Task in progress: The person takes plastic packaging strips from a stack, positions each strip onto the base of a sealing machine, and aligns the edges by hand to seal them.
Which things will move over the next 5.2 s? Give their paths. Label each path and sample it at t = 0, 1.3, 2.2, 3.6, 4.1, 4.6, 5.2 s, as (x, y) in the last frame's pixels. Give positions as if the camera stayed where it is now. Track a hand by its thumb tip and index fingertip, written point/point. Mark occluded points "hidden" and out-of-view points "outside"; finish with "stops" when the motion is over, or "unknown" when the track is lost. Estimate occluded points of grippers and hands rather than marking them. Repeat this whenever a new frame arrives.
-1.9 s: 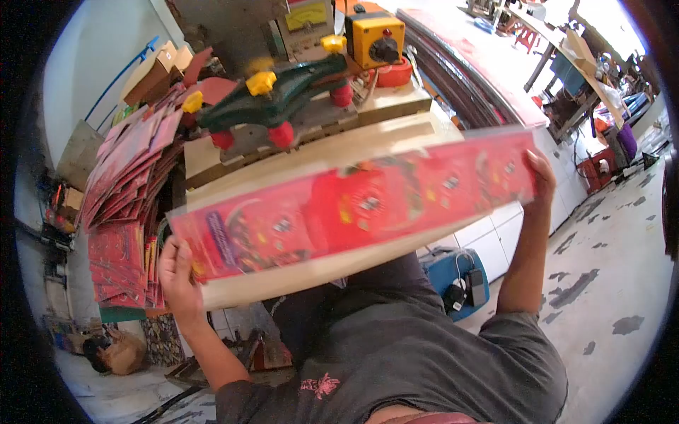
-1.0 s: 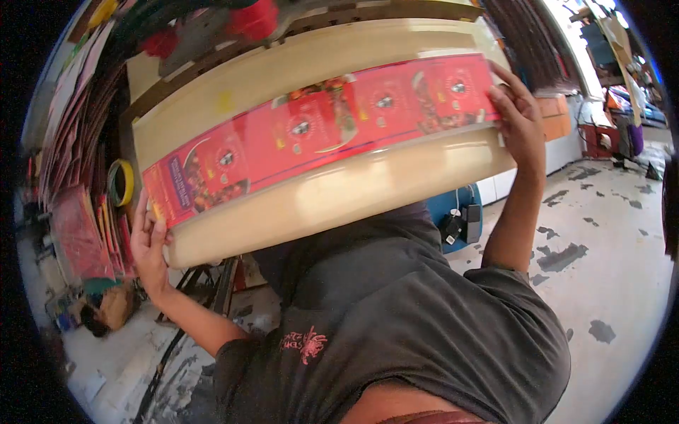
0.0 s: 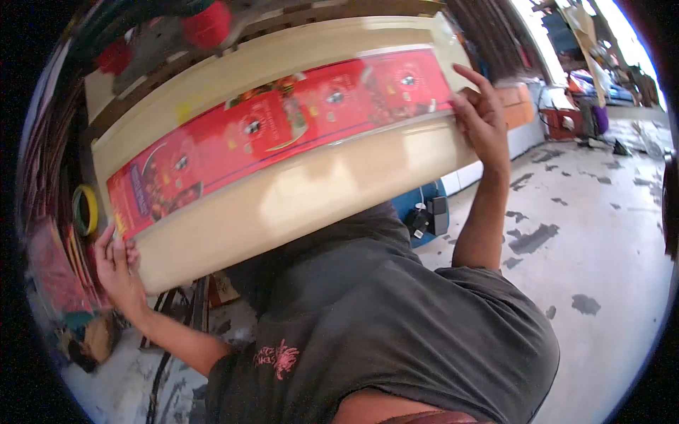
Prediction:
red printed packaging strip in clear plastic: (271, 124) (274, 122) (275, 119) (238, 101) (237, 100) (250, 106) (255, 116)
left hand: (117, 236)/(111, 225) (120, 240)/(113, 225) (122, 213)/(112, 196) (115, 188)/(110, 177) (119, 182)/(114, 172) (115, 208)/(109, 199) (122, 217)/(120, 208)
right hand: (454, 99)/(455, 70) (455, 101)/(454, 78) (441, 84)/(441, 68) (434, 59)/(428, 46) (434, 58)/(429, 46) (422, 65)/(415, 48) (421, 70)/(415, 55)

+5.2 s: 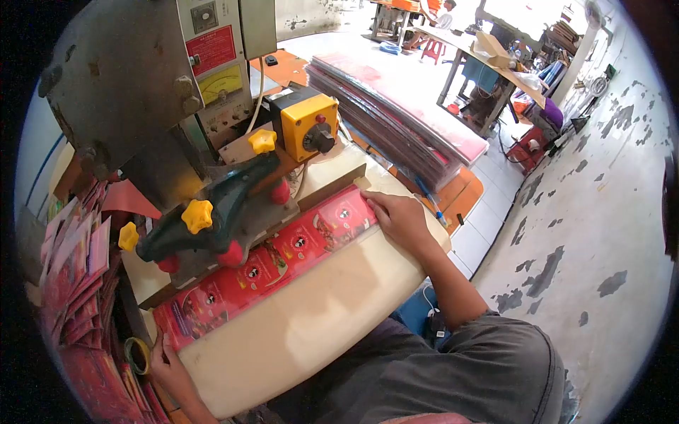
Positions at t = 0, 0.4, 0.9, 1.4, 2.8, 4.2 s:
left hand: (164, 339)/(160, 334) (166, 339)/(161, 333) (166, 336)/(161, 333) (165, 339)/(160, 332) (165, 340)/(164, 335) (187, 354)/(175, 341)
right hand: (372, 205)/(365, 195) (370, 205)/(367, 196) (369, 203)/(366, 195) (369, 203)/(367, 193) (367, 204)/(364, 195) (375, 228)/(367, 217)

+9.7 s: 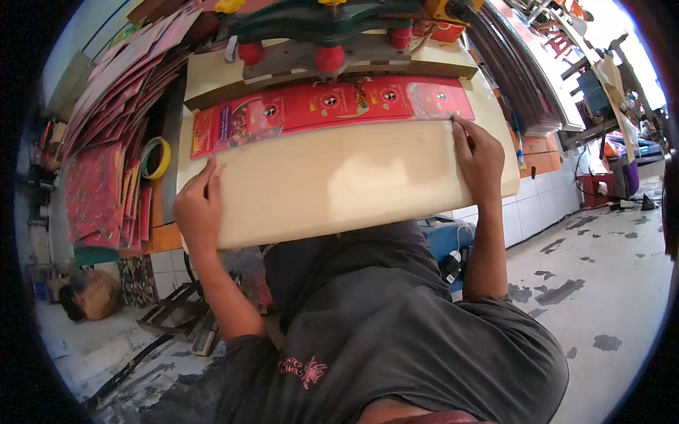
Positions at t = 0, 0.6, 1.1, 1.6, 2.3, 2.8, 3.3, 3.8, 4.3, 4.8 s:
left hand: (215, 171)/(212, 157) (216, 173)/(212, 158) (215, 175)/(210, 159) (215, 176)/(211, 160) (219, 177)/(217, 160) (217, 174)/(212, 158) (222, 175)/(207, 148) (227, 177)/(221, 154) (218, 175)/(191, 152) (174, 134)/(174, 125)
right hand: (459, 127)/(458, 119) (457, 127)/(457, 121) (456, 127)/(456, 118) (457, 125)/(456, 118) (457, 126)/(457, 119) (457, 126)/(457, 117) (457, 127)/(456, 121) (457, 127)/(456, 123) (472, 123)/(484, 105) (476, 92)/(468, 88)

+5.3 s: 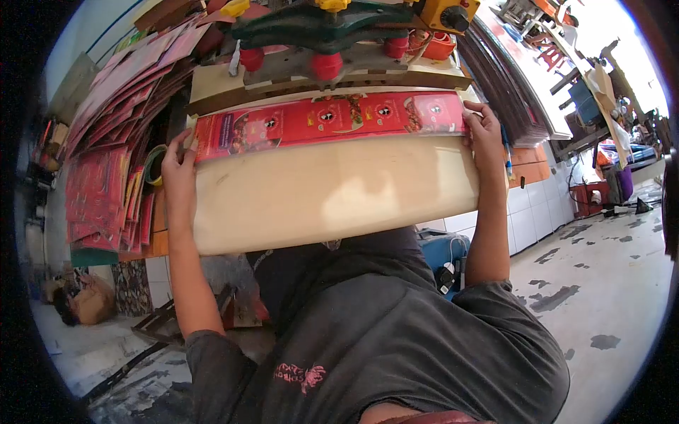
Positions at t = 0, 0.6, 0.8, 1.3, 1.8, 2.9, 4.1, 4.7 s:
red printed packaging strip in clear plastic: (330, 118) (348, 147) (350, 156) (348, 172) (349, 186) (338, 196) (303, 217) (311, 206)
left hand: (193, 143)/(191, 131) (197, 174)/(178, 153) (202, 187)/(180, 164) (182, 186)/(184, 197) (178, 186)/(184, 191) (178, 186)/(192, 192) (186, 178)/(193, 200) (179, 179)/(188, 196)
right hand: (466, 110)/(463, 103) (497, 145)/(497, 129) (506, 137)/(495, 132) (497, 139)/(485, 139) (488, 138)/(488, 150) (484, 136)/(479, 144) (227, 172)/(227, 163) (223, 177)/(228, 171)

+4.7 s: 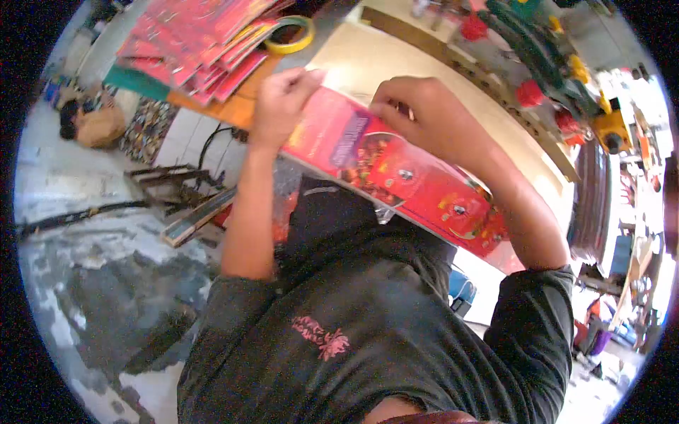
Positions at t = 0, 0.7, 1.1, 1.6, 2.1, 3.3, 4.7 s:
red printed packaging strip in clear plastic: (443, 199) (476, 177) (439, 199) (405, 240) (409, 246) (409, 250) (492, 305)
left hand: (320, 72)/(313, 95) (270, 87)/(280, 93) (235, 135)/(239, 152) (462, 184)/(467, 169) (491, 179)/(499, 171) (505, 175)/(497, 171) (480, 324)/(468, 299)
right hand: (382, 109)/(386, 107) (569, 204)/(577, 202) (557, 205)/(543, 207) (513, 198)/(503, 209) unknown

